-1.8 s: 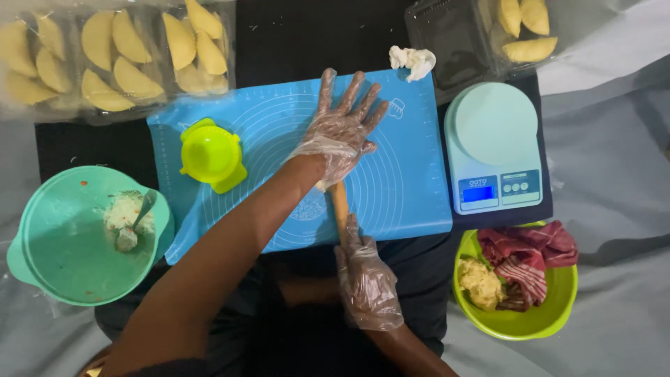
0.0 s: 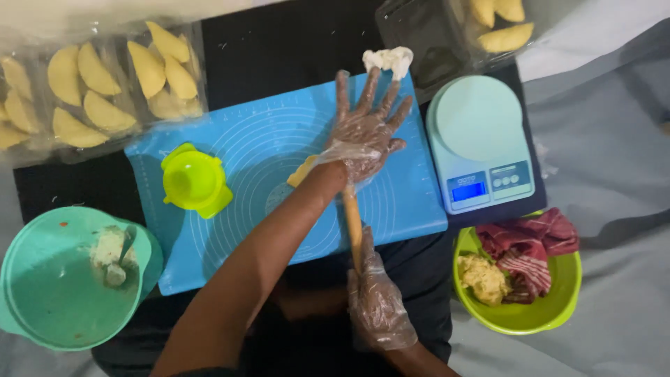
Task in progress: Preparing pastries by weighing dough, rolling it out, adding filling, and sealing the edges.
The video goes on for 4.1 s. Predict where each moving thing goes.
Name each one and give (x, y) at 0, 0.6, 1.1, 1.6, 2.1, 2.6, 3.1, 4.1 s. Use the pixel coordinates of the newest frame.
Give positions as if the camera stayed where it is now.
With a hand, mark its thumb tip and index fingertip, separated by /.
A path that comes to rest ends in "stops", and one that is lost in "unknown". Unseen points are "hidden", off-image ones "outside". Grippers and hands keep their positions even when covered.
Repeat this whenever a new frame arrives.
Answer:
wooden rolling pin: (353, 218) (319, 232) (348, 223) (337, 229) (345, 218) (399, 210) (319, 225) (290, 241)
left hand: (406, 144)/(416, 96) (336, 153)/(336, 114) (394, 144)/(395, 95) (352, 150)/(348, 103) (376, 135)/(374, 87) (372, 167)/(368, 134) (332, 269)/(342, 264) (297, 274)/(310, 272)
right hand: (351, 270)/(368, 228) (321, 287)/(334, 245) (351, 278)/(367, 241) (345, 283)/(355, 242) (351, 268)/(360, 226) (394, 275)/(413, 238) (339, 281)/(339, 247) (248, 194)/(227, 133)

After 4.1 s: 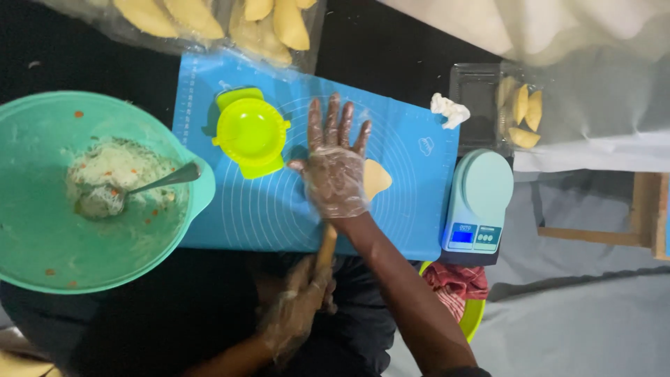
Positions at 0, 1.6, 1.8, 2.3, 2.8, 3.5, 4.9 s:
wooden rolling pin: (330, 232) (381, 214) (391, 189) (393, 171) (397, 152) (405, 146) (379, 204)
left hand: (327, 267)/(334, 267) (344, 225)/(331, 232) (377, 177)/(370, 155) (371, 133)/(383, 93) (379, 97)/(400, 64) (401, 96)/(413, 67) (344, 210)/(361, 172)
right hand: (289, 167)/(314, 103) (402, 188)/(399, 175) (399, 181)/(408, 173) (415, 153)/(428, 106) (401, 116)/(441, 78) (408, 153)/(409, 138) (392, 235)/(384, 196)

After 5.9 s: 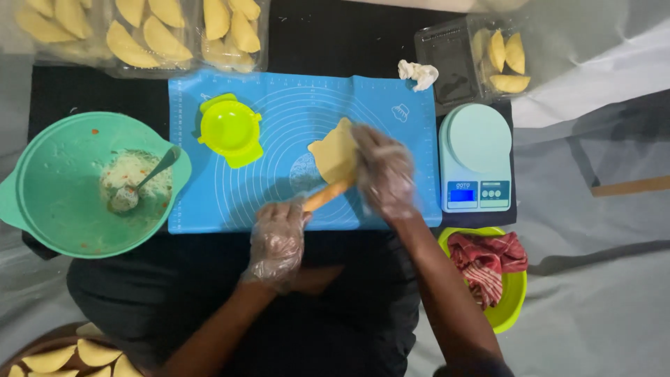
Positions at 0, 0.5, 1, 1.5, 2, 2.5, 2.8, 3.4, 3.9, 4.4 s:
wooden rolling pin: (331, 193) (328, 185) (356, 213) (320, 200) (295, 194) (302, 197) (301, 201) (293, 183) (328, 177) (295, 156)
left hand: (311, 214)/(303, 199) (314, 209)/(312, 184) (339, 237)/(354, 212) (316, 232)/(314, 225) (284, 241)/(289, 250) (282, 232)/(296, 215) (286, 230)/(279, 201) (294, 209)/(281, 199) (322, 204)/(314, 191) (282, 188)/(274, 171)
right hand: (357, 154)/(350, 131) (308, 151)/(316, 95) (365, 181)/(387, 127) (300, 149)/(314, 99) (266, 140)/(279, 81) (276, 126)/(282, 80) (274, 122)/(282, 84) (279, 109)/(280, 69) (323, 128)/(322, 82) (272, 86)/(302, 30)

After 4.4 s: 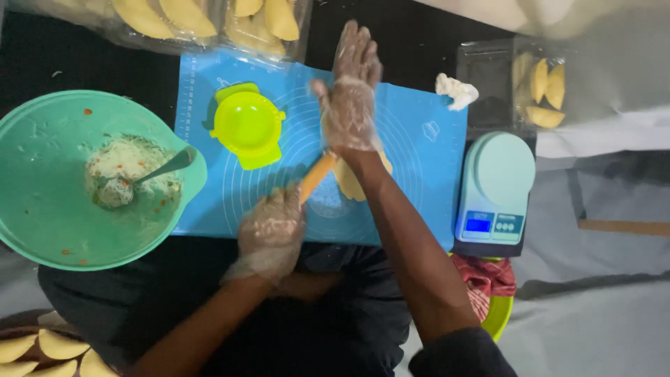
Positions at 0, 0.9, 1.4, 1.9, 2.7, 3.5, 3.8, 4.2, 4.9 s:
wooden rolling pin: (322, 169) (318, 163) (333, 175) (360, 199) (383, 222) (338, 182) (322, 169) (361, 181) (318, 147)
left hand: (300, 198)/(294, 179) (303, 184)/(297, 156) (319, 197)/(308, 161) (321, 230)/(341, 191) (351, 247)/(371, 232) (308, 207)/(325, 184) (291, 182)/(304, 172) (323, 204)/(332, 190) (279, 180)/(290, 156)
right hand: (313, 90)/(353, 27) (309, 90)/(343, 36) (321, 111)/(364, 55) (361, 149)/(378, 103) (397, 182)/(415, 142) (339, 130)/(343, 80) (303, 97)/(337, 38) (370, 124)/(389, 81) (387, 56)/(403, 23)

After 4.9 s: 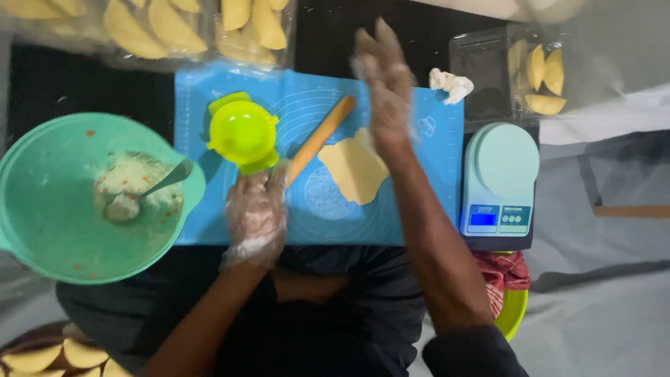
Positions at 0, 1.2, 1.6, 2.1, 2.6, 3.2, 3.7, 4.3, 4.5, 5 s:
wooden rolling pin: (307, 153) (302, 163) (302, 163) (313, 163) (353, 195) (318, 170) (343, 185) (321, 178) (337, 208) (309, 195)
flattened piece of dough: (355, 167) (360, 149) (377, 188) (359, 169) stops
left hand: (275, 187)/(283, 163) (351, 178)/(349, 163) (374, 188)/(374, 174) (297, 192)/(286, 171) (327, 219)/(326, 194) (297, 188)/(297, 170) (321, 209)/(320, 187) (307, 209)/(300, 180) (326, 234)/(316, 216) (295, 220)/(292, 195)
right hand: (368, 60)/(381, 26) (378, 166)/(377, 158) (411, 167)/(401, 163) (432, 158)/(432, 142) (369, 142)/(359, 112) (331, 97)/(327, 45) (360, 138)/(364, 99) (326, 85)/(347, 35) (341, 152)/(358, 104) (286, 127)/(312, 73)

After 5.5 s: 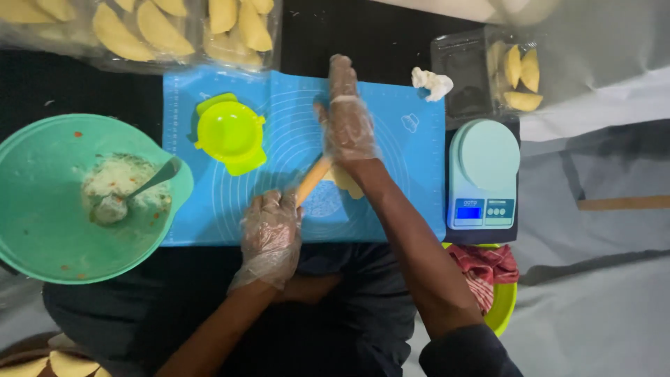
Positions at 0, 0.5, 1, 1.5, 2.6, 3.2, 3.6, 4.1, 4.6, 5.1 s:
wooden rolling pin: (314, 178) (343, 187) (366, 194) (376, 218) (401, 189) (417, 170) (395, 200) (415, 181) (394, 201) (422, 191)
left hand: (299, 211)/(291, 189) (322, 220)/(336, 187) (343, 237)/(363, 203) (362, 250)/(385, 219) (385, 151)/(392, 118) (421, 111)/(429, 76) (385, 153)/(388, 120) (432, 113)/(449, 74) (394, 142)/(408, 104) (463, 132)/(462, 86)
right hand: (321, 105)/(337, 59) (348, 146)/(350, 101) (377, 171)/(380, 129) (408, 258)/(402, 242) (393, 193)/(402, 172) (404, 173)/(419, 145) (392, 208)/(393, 175) (410, 195)/(415, 165) (396, 218)/(401, 190) (415, 213)/(421, 182)

